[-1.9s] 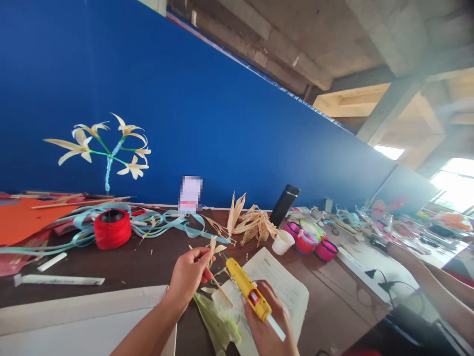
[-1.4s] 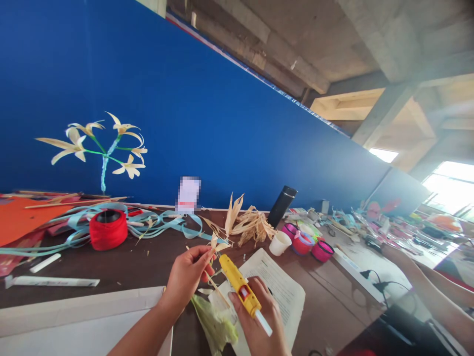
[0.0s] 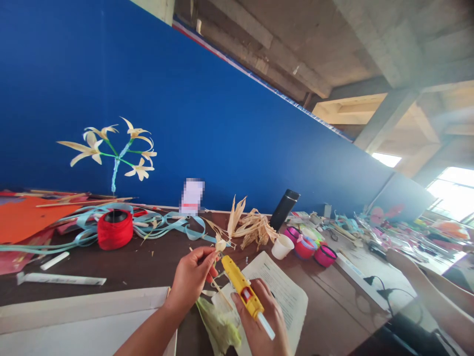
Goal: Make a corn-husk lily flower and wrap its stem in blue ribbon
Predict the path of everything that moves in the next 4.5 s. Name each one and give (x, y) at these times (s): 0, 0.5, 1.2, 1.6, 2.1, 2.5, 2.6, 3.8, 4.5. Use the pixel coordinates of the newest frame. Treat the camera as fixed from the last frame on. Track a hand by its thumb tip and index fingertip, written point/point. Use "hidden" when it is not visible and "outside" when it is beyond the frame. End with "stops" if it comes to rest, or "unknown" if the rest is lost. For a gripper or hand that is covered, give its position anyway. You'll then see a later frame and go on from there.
yellow hot glue gun: (242, 288) (242, 288) (242, 288) (242, 288) (242, 288) (248, 288) (249, 291) (252, 278) (236, 326)
right hand: (240, 299)/(244, 295) (240, 301)/(244, 297) (238, 301)/(243, 294) (240, 297)/(243, 296) (239, 298)/(243, 299) (242, 297)/(246, 301) (244, 297)/(247, 295) (249, 290)/(254, 282) (232, 260)/(225, 257)

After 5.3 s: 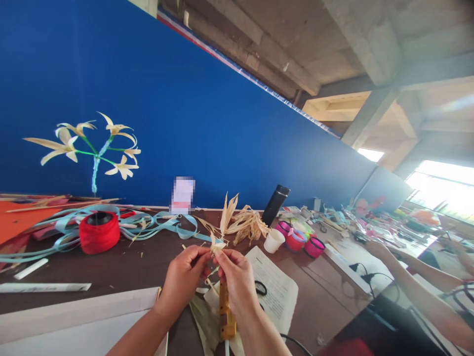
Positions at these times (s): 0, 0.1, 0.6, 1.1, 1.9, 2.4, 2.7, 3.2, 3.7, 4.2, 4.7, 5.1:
small corn-husk flower on a stick: (215, 247) (214, 247) (216, 247) (216, 246) (211, 243) (210, 243) (209, 243) (207, 241) (210, 243) (210, 243) (215, 242) (214, 243)
right hand: (218, 249)/(215, 258) (218, 249)/(216, 259) (219, 250)/(220, 259) (217, 249)/(214, 258) (215, 250)/(208, 251) (213, 254)/(208, 248) (212, 260)/(206, 248) (222, 254)/(217, 251) (214, 259)/(208, 259) (218, 256)/(215, 256) (228, 251)/(222, 238) (225, 249)/(219, 246)

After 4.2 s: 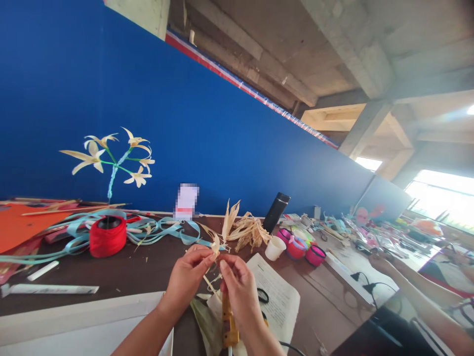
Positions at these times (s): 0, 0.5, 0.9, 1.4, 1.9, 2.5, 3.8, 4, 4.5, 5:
right hand: (222, 261)/(219, 261) (233, 255)/(227, 243) (229, 253)/(224, 251) (228, 258)/(223, 257) (225, 257)/(221, 255) (226, 255)/(222, 253) (228, 253)/(223, 246) (229, 257)/(225, 245) (225, 257)/(222, 254) (226, 256)/(223, 254)

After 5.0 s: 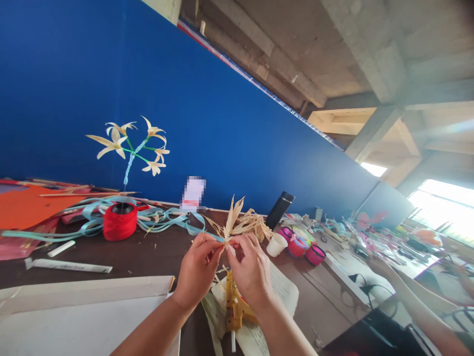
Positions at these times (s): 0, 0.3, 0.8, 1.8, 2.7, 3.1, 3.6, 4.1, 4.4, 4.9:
small corn-husk flower on a stick: (226, 240) (224, 237) (219, 239) (227, 243) (229, 244) (226, 244) (220, 239) (220, 241) (223, 242) (231, 250)
left hand: (221, 248)/(225, 248) (219, 244)/(222, 246) (222, 243)/(223, 248) (225, 249)/(229, 251) (229, 250)/(229, 262) (228, 250)/(228, 259) (221, 246)/(225, 247) (220, 246)/(223, 251) (222, 249)/(220, 258) (227, 258)/(225, 268)
right hand: (233, 247)/(230, 245) (234, 251)/(236, 238) (221, 251)/(217, 255) (229, 249)/(227, 255) (229, 249)/(226, 254) (229, 251)/(223, 253) (248, 270)/(244, 266) (253, 319)/(240, 295) (245, 270)/(238, 266) (236, 254)/(231, 257)

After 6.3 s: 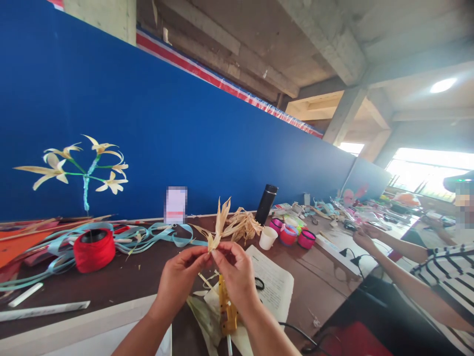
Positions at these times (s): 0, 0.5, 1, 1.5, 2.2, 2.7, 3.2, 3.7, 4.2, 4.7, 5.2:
small corn-husk flower on a stick: (212, 244) (213, 245) (214, 246) (214, 246) (226, 263) (227, 264) (226, 263) (223, 259) (222, 259) (220, 255) (219, 253)
left hand: (210, 255)/(209, 251) (212, 256)/(211, 254) (212, 255)/(210, 253) (211, 257)/(211, 255) (219, 269)/(222, 266) (220, 269)/(224, 265) (219, 270)/(221, 268) (216, 268)/(219, 265) (213, 265)/(218, 262) (213, 263)/(214, 260) (212, 263)/(215, 259)
right hand: (215, 253)/(214, 250) (222, 244)/(221, 248) (220, 249)/(220, 255) (223, 245)/(221, 249) (234, 261)/(234, 262) (234, 263)/(236, 271) (233, 255)/(234, 267) (232, 255)/(232, 258) (228, 256)/(230, 270) (233, 253)/(233, 250) (223, 261)/(220, 260)

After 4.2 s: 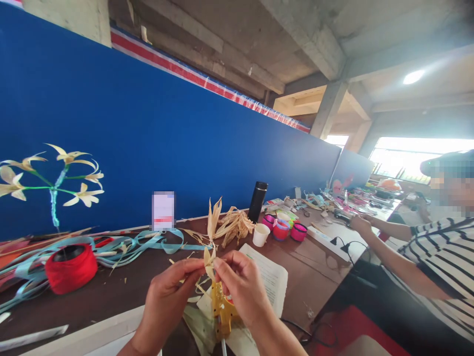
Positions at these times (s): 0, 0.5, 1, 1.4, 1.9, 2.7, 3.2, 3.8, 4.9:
small corn-husk flower on a stick: (210, 263) (208, 258) (207, 256) (205, 254) (204, 254) (184, 247) stops
left hand: (201, 270)/(206, 266) (201, 268)/(203, 264) (201, 267)/(204, 263) (197, 267)/(202, 263) (195, 267)/(201, 264) (187, 253)/(184, 253) (182, 254)/(180, 255) (181, 254)/(180, 255) (184, 258)/(185, 256)
right hand: (215, 259)/(218, 274) (220, 256)/(221, 252) (211, 265)/(208, 264) (210, 266)/(205, 266) (206, 266)/(202, 268) (212, 276)/(206, 279) (199, 292)/(198, 294) (201, 277)/(195, 279) (197, 262)/(188, 260)

